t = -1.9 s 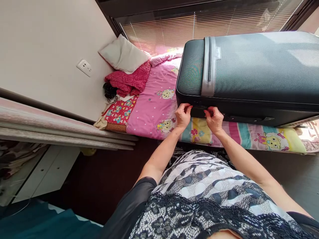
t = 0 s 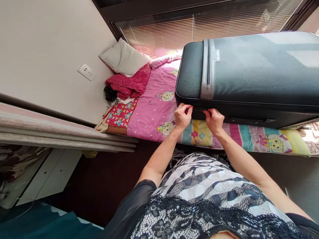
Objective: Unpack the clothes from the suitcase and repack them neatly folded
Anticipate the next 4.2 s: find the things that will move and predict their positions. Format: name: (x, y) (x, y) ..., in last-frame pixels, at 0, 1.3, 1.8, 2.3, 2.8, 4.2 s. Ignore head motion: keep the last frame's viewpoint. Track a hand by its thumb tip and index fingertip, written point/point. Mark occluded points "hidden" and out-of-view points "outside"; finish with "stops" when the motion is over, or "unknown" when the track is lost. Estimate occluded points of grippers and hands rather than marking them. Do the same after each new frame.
left hand: (193, 105)/(192, 109) (192, 107)/(193, 109) (191, 106)/(191, 111) (186, 106)/(186, 111) (186, 105)/(186, 109) (170, 94)/(170, 97)
right hand: (204, 110)/(206, 112) (199, 109)/(200, 111) (201, 108)/(200, 110) (218, 110)/(218, 112) (220, 110)/(219, 111) outside

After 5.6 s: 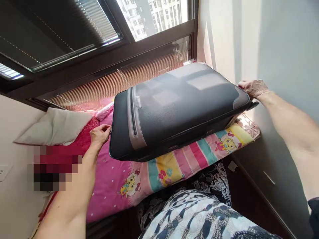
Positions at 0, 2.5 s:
dark grey suitcase: (178, 110) (183, 103)
left hand: (111, 127)/(111, 128) (125, 90)/(129, 91)
right hand: (242, 87)/(241, 89) (184, 64)/(184, 64)

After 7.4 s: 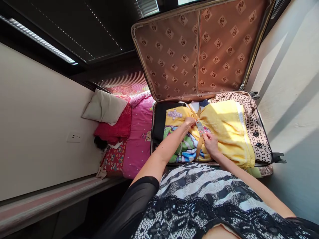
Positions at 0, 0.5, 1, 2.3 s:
yellow cartoon blanket: (212, 133) (212, 133) (212, 133) (207, 141)
right hand: (202, 134)/(202, 139) (209, 171)/(204, 172) (210, 174)/(204, 171) (214, 157)/(212, 152)

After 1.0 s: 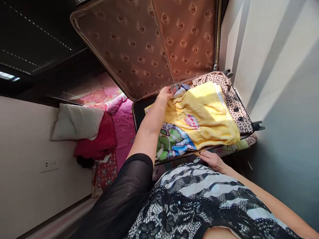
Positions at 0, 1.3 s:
yellow cartoon blanket: (194, 123) (192, 130)
left hand: (171, 88)/(173, 85) (157, 143)/(153, 140)
right hand: (203, 160)/(197, 159) (203, 143)/(200, 139)

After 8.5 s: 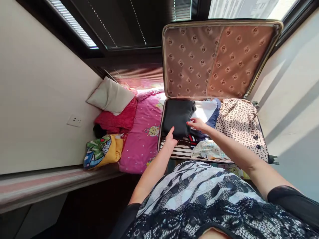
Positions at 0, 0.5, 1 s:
beige patterned garment: (241, 126) (240, 131) (241, 133)
right hand: (188, 121)/(190, 118) (232, 109)/(237, 104) (244, 116)/(242, 115)

